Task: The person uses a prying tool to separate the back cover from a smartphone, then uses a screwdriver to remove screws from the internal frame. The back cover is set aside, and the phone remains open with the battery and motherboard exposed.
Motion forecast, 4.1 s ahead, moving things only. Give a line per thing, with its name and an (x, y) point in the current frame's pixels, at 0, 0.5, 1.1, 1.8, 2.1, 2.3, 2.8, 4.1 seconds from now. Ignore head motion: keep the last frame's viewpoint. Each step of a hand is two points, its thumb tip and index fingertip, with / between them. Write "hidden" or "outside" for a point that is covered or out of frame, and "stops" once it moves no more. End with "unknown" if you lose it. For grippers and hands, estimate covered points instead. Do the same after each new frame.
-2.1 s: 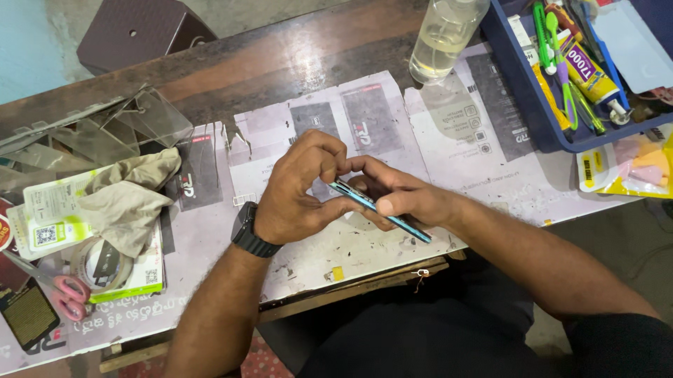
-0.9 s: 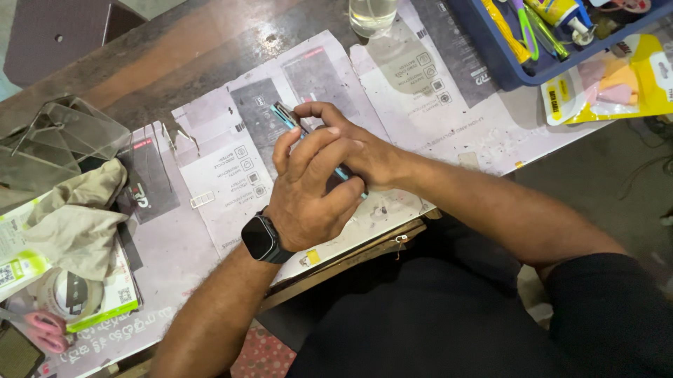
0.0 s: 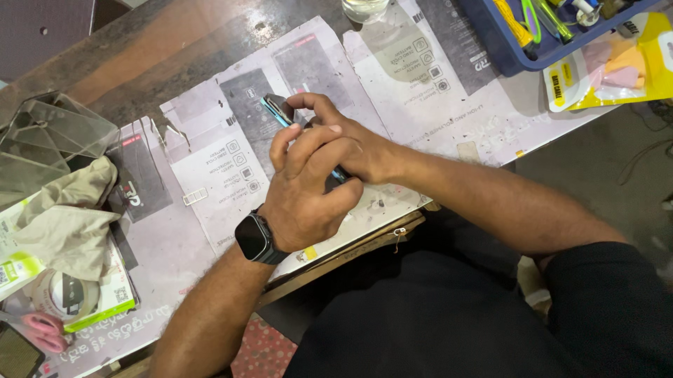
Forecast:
smartphone body with black battery: (303, 134) (294, 129) (322, 158) (327, 160) (322, 149) (322, 143) (311, 158) (312, 155)
light blue phone back cover: (301, 138) (288, 133) (309, 161) (316, 166) (317, 155) (313, 150) (303, 164) (303, 161)
left hand: (352, 187)/(351, 195) (350, 193)/(352, 205) (357, 203)/(337, 202) (359, 206)/(339, 205) (374, 221)/(341, 212) (308, 171)/(248, 123) (286, 141)/(279, 107) (293, 146)/(270, 95)
right hand: (305, 155)/(290, 102) (309, 158)/(286, 105) (290, 135)/(304, 114) (296, 136)/(303, 123) (303, 132)/(300, 119) (314, 136)/(299, 108) (300, 153)/(289, 113) (304, 155)/(292, 104)

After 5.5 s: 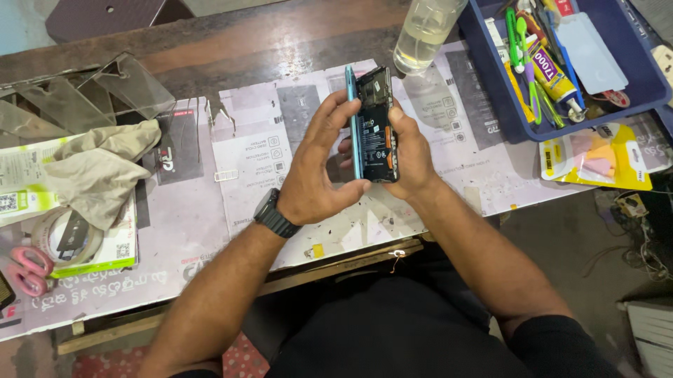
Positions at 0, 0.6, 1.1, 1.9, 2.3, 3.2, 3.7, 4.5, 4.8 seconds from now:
smartphone body with black battery: (376, 126) (369, 135) (353, 151) (349, 154) (345, 156) (349, 157) (336, 168) stops
light blue phone back cover: (354, 124) (324, 142) (305, 158) (278, 169) (278, 169) (261, 160) (217, 152) stops
left hand: (364, 185)/(355, 102) (309, 127)/(286, 85) (286, 136)/(277, 108) (197, 165)/(195, 146) (218, 180)/(215, 177) (281, 171)/(247, 142) (304, 146)/(298, 115) (317, 173)/(316, 123) (316, 173)/(315, 123)
right hand: (396, 109)/(361, 101) (384, 126)/(351, 127) (364, 137)/(340, 125) (348, 153)/(335, 129) (345, 155)/(328, 132) (358, 142)/(337, 134) (348, 157)/(352, 115) (338, 161)/(347, 122) (349, 145)/(349, 126)

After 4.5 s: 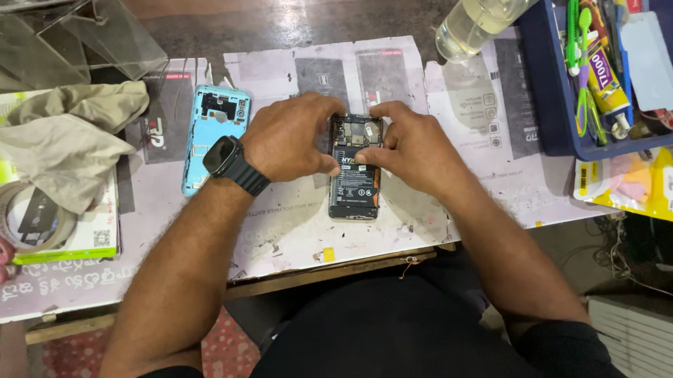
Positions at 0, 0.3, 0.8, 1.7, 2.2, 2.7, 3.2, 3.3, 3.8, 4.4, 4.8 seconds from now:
smartphone body with black battery: (355, 167) (356, 165) (362, 162) (360, 164) (370, 159) (375, 167) (372, 168) (375, 166) (434, 146) stops
green utility knife: (572, 37) (572, 37) (572, 37) (572, 37) (572, 37) (574, 33) (615, 12) (646, 11) (494, 111) (506, 122) (480, 188)
left hand: (335, 173)/(340, 113) (334, 173)/(338, 112) (333, 173)/(345, 106) (331, 177)/(343, 113) (348, 165)/(353, 102) (351, 173)/(359, 105) (345, 174)/(352, 106) (348, 172)/(355, 104) (450, 326)/(451, 298) (369, 222)/(360, 228) (385, 193)/(374, 197)
right hand: (360, 160)/(375, 114) (376, 145)/(377, 119) (392, 162)/(388, 121) (383, 159)/(394, 141) (501, 192)/(507, 185) (570, 40)/(585, 38) (620, 30)/(633, 15) (654, 40)/(667, 5) (504, 139)/(508, 114) (522, 148)/(525, 128) (486, 196)/(491, 177)

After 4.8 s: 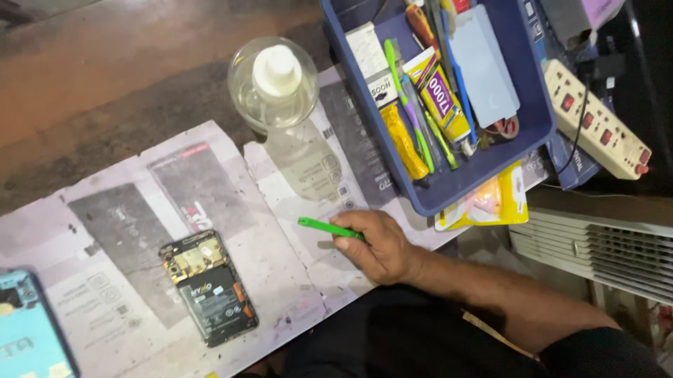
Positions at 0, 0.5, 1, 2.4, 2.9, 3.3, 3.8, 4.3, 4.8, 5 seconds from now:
smartphone body with black battery: (208, 288) (208, 288) (208, 288) (152, 328) (219, 298) (211, 299) (169, 292) (170, 289) (171, 274) (197, 269)
green utility knife: (334, 230) (284, 150) (350, 146) (298, 196) (262, 191) (235, 170) (258, 178) (238, 199) (234, 201) (234, 202)
left hand: (289, 203)/(282, 207) (294, 207)/(285, 208) (239, 293)/(203, 299) (197, 314)/(98, 301) (213, 281)/(126, 234) (239, 270)/(155, 233) (178, 301)/(159, 199) (195, 293)/(133, 249) (213, 279)/(134, 252) (199, 258)/(152, 252)
right hand: (341, 239)/(339, 217) (311, 178)/(302, 151) (345, 184)/(352, 137) (309, 233)/(295, 211) (295, 229)/(269, 197) (263, 208)/(243, 178) (281, 205)/(261, 174) (248, 276)/(217, 191) (239, 268)/(215, 195) (238, 275)/(219, 198)

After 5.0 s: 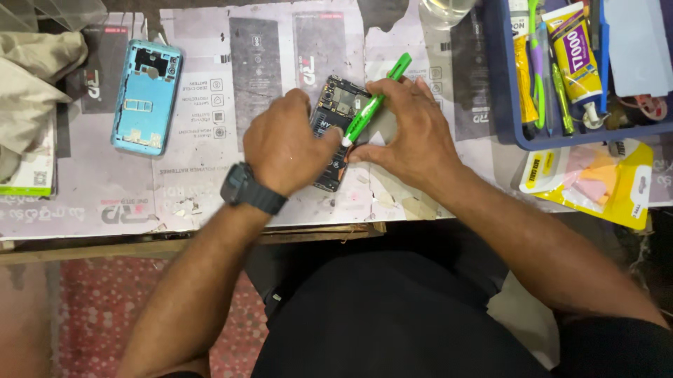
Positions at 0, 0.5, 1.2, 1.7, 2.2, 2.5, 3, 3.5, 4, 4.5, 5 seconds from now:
smartphone body with black battery: (334, 133) (329, 136) (324, 124) (324, 126) (323, 126) (323, 128) (323, 130) (323, 130) (323, 120) stops
green utility knife: (376, 100) (397, 109) (419, 109) (426, 121) (421, 119) (427, 116) (439, 115) (431, 114) (435, 109) (432, 107) (430, 105)
left hand: (331, 133)/(302, 115) (330, 116)/(344, 74) (319, 117)/(333, 73) (322, 122)/(336, 76) (322, 125)/(336, 82) (321, 125)/(333, 80) (322, 126)/(334, 86) (322, 127)/(332, 86) (320, 119)/(337, 73) stops
right hand: (352, 162)/(373, 87) (368, 131)/(385, 88) (436, 113)/(409, 108) (435, 122)/(417, 115) (425, 130)/(414, 111) (425, 129)/(423, 110) (437, 117)/(433, 108) (426, 125)/(420, 109) (439, 113)/(431, 104) (436, 112)/(427, 102) (435, 108)/(422, 99)

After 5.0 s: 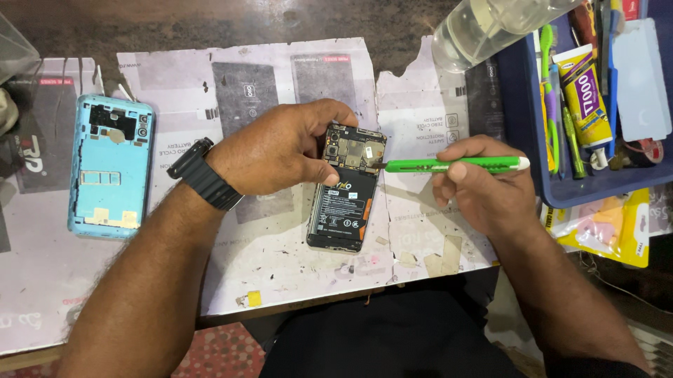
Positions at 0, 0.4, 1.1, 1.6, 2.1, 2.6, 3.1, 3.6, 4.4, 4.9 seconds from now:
green utility knife: (456, 165) (457, 164) (454, 164) (449, 168) (448, 169) (444, 164) (443, 162) (443, 162) (421, 172) (418, 165)
right hand: (461, 169)/(447, 158) (463, 165)/(448, 156) (463, 165)/(447, 156) (453, 175)/(441, 161) (452, 176)/(439, 161) (453, 165)/(436, 155) (454, 160)/(435, 154) (457, 158)/(436, 153) (423, 182)/(413, 165) (425, 171)/(412, 156)

